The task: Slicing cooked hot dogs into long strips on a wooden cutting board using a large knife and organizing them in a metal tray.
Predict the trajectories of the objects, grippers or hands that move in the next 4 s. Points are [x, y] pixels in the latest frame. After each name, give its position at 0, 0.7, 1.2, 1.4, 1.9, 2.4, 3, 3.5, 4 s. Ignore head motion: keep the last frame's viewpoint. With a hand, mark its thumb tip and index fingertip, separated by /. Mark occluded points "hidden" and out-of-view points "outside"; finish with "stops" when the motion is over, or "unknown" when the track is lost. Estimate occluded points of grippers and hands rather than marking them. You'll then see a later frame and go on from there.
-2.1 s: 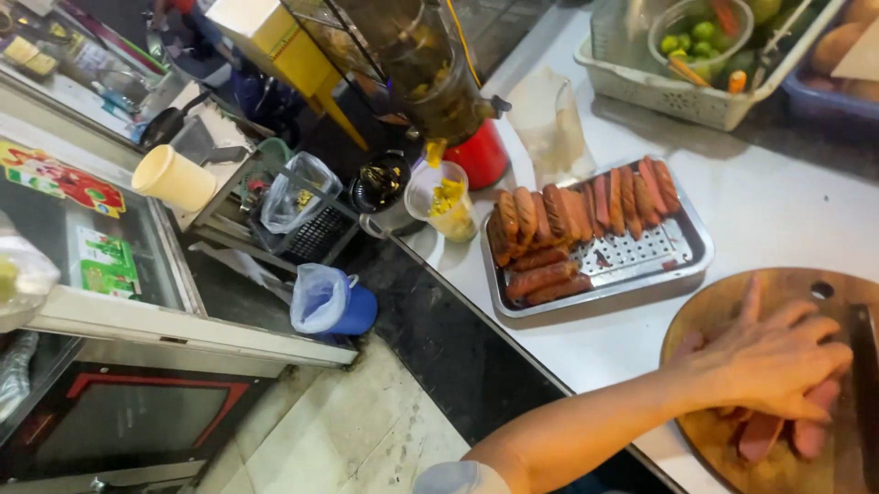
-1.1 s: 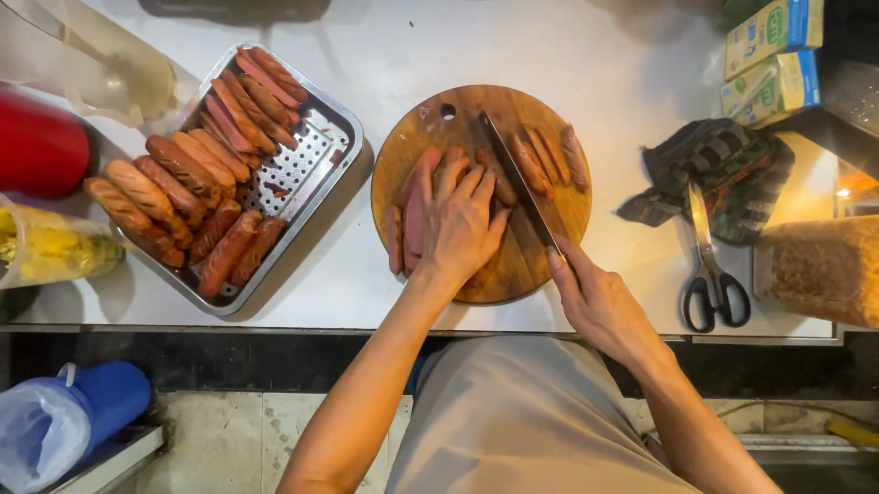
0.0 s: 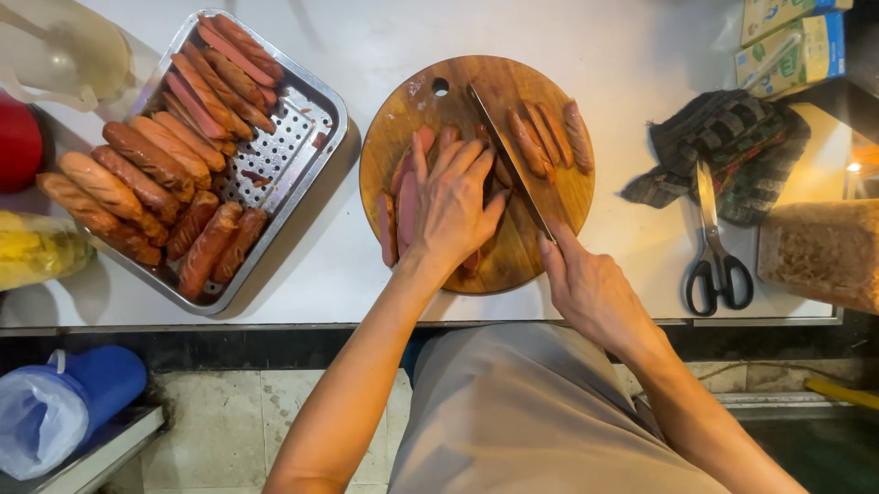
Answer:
large knife with wooden handle: [523, 192] [538, 185] [532, 198] [531, 198] [521, 195] [523, 208] [526, 202] [577, 183] [626, 230]
left hand: [503, 194]/[492, 151] [506, 182]/[494, 152] [502, 159]/[487, 163] [483, 165]/[466, 160] [489, 185]/[485, 152] [486, 180]/[482, 154] [484, 182]/[469, 141] [500, 185]/[481, 158] [561, 151]/[493, 86]
right hand: [548, 248]/[539, 226] [558, 242]/[549, 222] [555, 252]/[543, 236] [555, 254]/[545, 234] [544, 245]/[533, 224] [544, 261]/[538, 244] [542, 254]/[535, 237] [590, 239]/[582, 222] [648, 283]/[642, 266]

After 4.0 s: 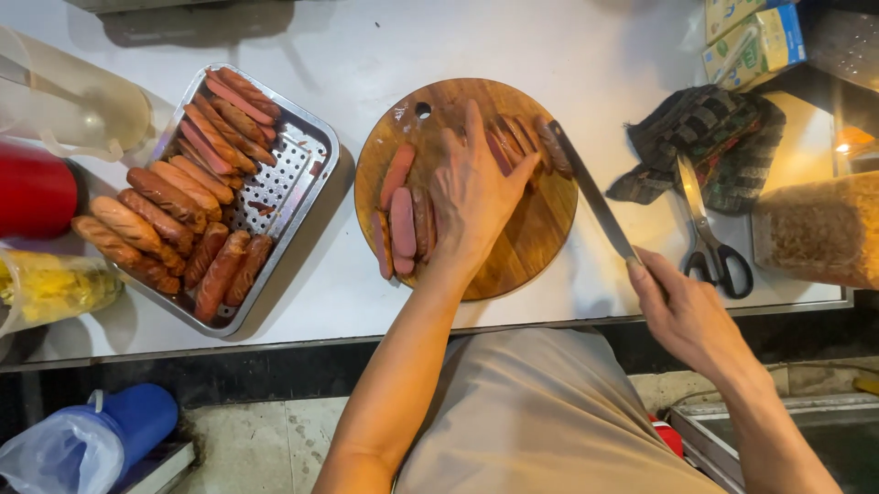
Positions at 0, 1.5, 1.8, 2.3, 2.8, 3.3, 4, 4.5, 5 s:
large knife with wooden handle: [608, 222] [430, 202] [344, 214] [469, 174] [423, 158] [334, 163] [486, 156] stops
bunch of hot dog strips: [516, 144] [330, 134] [257, 152] [256, 153] [249, 155] [249, 155] [275, 148] [283, 152] [283, 152]
halved hot dog piece: [397, 174] [397, 174] [397, 174] [397, 174] [397, 174] [397, 174] [397, 174] [376, 155] [394, 131]
left hand: [538, 154]/[467, 102] [379, 143]/[329, 85] [292, 169]/[271, 143] [251, 147]/[229, 114] [246, 209]/[244, 214] [241, 199]/[242, 192] [262, 177]/[254, 169] [357, 148]/[341, 169] [397, 142]/[376, 139]
right hand: [637, 273]/[633, 258] [451, 183]/[438, 211] [359, 195]/[371, 230] [509, 181]/[499, 211] [449, 185]/[447, 161] [378, 192]/[362, 170] [615, 125]/[592, 95] unknown

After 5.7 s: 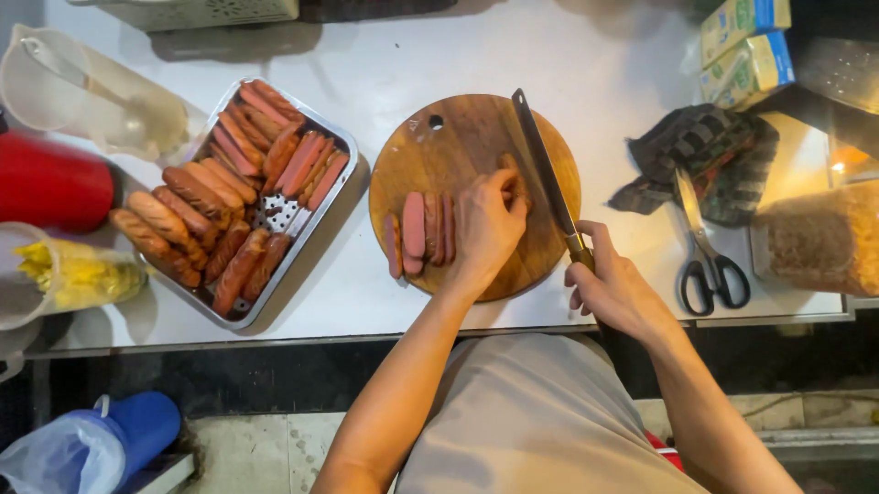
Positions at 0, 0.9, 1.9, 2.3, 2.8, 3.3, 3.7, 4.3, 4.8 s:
large knife with wooden handle: [563, 213] [549, 213] [541, 201] [555, 210] [556, 215] [552, 205] [541, 210] [544, 212] [544, 223]
halved hot dog piece: [511, 181] [524, 184] [520, 176] [556, 165] stops
halved hot dog piece: [463, 234] [463, 234] [463, 234] [463, 234] [524, 181] [517, 174] [514, 177] [515, 170] [510, 169]
left hand: [523, 201]/[514, 180] [525, 208]/[526, 168] [530, 208]/[516, 165] [487, 201]/[474, 181] [525, 205]/[513, 204] [519, 194]/[511, 172] [518, 199]/[516, 169] [517, 197]/[514, 168] [512, 194]/[504, 166]
right hand: [571, 271]/[568, 230] [560, 255]/[555, 234] [557, 247]/[550, 231] [568, 256]/[562, 240] [572, 257]/[565, 245] [567, 253]/[561, 234] [560, 254]/[554, 236] [559, 255]/[551, 241] [563, 267]/[554, 254]

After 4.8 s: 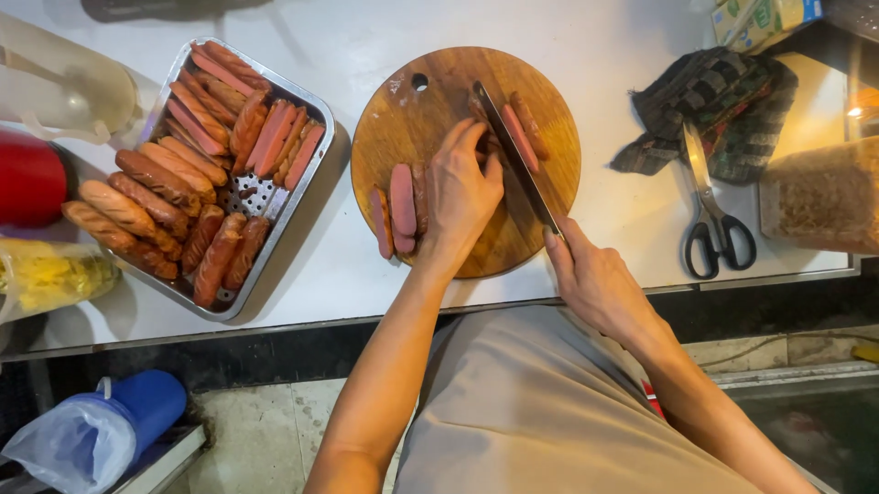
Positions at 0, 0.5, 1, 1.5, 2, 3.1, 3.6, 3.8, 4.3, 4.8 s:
large knife with wooden handle: [530, 189] [523, 191] [529, 184] [518, 175] [514, 176] [524, 177] [520, 185] [517, 184] [509, 178] [514, 195]
halved hot dog piece: [492, 130] [508, 123] hidden hidden hidden hidden hidden hidden hidden hidden
left hand: [495, 158]/[485, 127] [444, 166]/[432, 167] [489, 151]/[481, 149] [487, 163]/[478, 131] [493, 160]/[484, 128] [437, 169]/[417, 160] [464, 143]/[465, 128] [492, 181]/[495, 160] [488, 172]/[475, 143] [486, 174]/[472, 147]
right hand: [551, 239]/[542, 223] [545, 242]/[536, 225] [548, 232]/[539, 214] [542, 229]/[536, 208] [536, 232]/[530, 214] [546, 234]/[539, 217] [546, 234]/[537, 215] [544, 231]/[537, 213] [536, 231]/[528, 209] [538, 247]/[535, 227]

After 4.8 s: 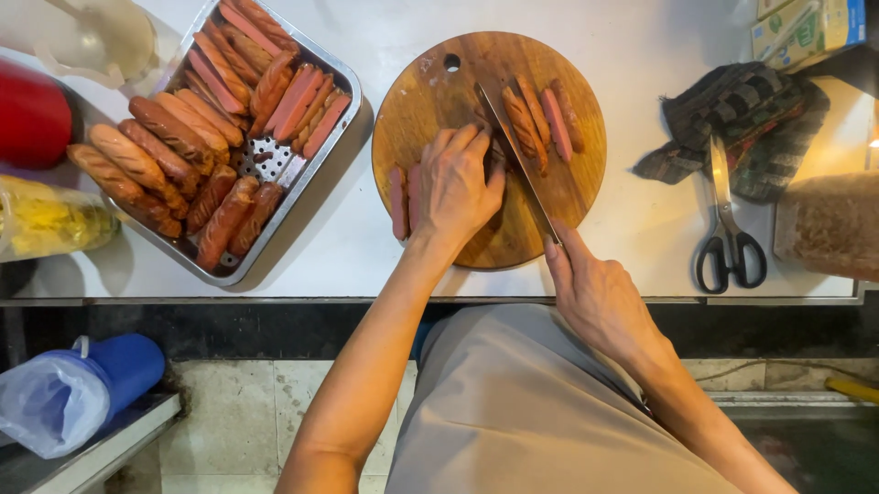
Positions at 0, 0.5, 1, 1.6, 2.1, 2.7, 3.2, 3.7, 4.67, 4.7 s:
large knife with wooden handle: [529, 189] [522, 174] [538, 174] [533, 188] [535, 172] [519, 171] [517, 173] [530, 182] stops
left hand: [502, 166]/[490, 137] [501, 173]/[484, 131] [476, 158]/[469, 133] [487, 167]/[474, 179] [500, 162]/[490, 136] [500, 163]/[489, 132] [497, 166]/[486, 136] [485, 169]/[477, 136] [500, 188]/[493, 167] [498, 189]/[492, 167]
right hand: [549, 244]/[546, 224] [541, 221]/[533, 203] [554, 227]/[544, 209] [555, 233]/[543, 215] [554, 226]/[547, 206] [543, 223]/[533, 206] [537, 224]/[530, 209] [554, 233]/[544, 218] [549, 239]/[539, 219] [548, 239]/[538, 219]

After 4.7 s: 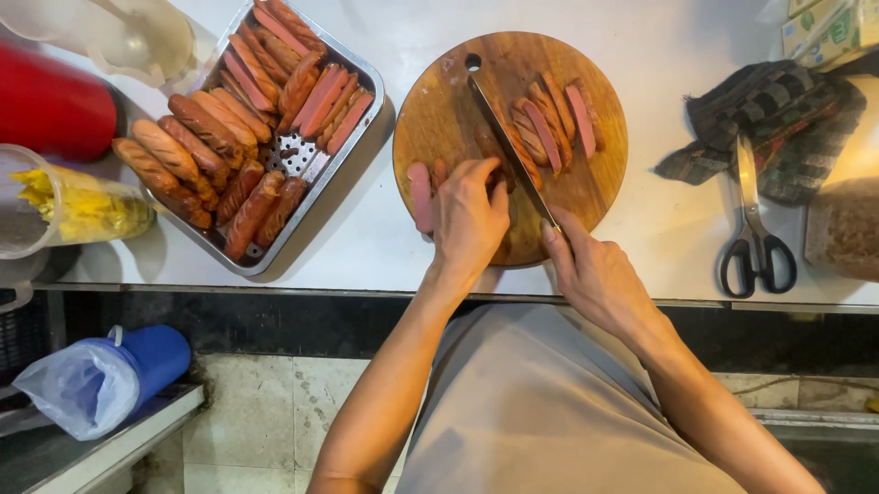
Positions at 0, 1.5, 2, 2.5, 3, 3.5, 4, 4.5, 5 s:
large knife with wooden handle: [529, 181] [518, 180] [514, 176] [533, 174] [544, 168] [543, 201] [691, 203] [640, 212] [580, 196]
bunch of browned hot dog strips: [554, 123] [554, 123] [554, 123] [554, 123] [554, 123] [554, 123] [537, 121] [549, 127] [512, 118]
left hand: [503, 184]/[498, 162] [501, 182]/[495, 149] [499, 187]/[489, 151] [480, 141]/[456, 106] [498, 154]/[490, 135] [536, 130]/[509, 102] [564, 128]/[486, 87] [581, 150]/[516, 75] [538, 148]/[485, 69]
right hand: [551, 233]/[543, 214] [541, 234]/[538, 215] [533, 233]/[529, 217] [555, 235]/[549, 214] [565, 236]/[565, 203] [570, 250]/[568, 207] [733, 222]/[704, 232] [683, 222]/[666, 243] [610, 197]/[598, 222]

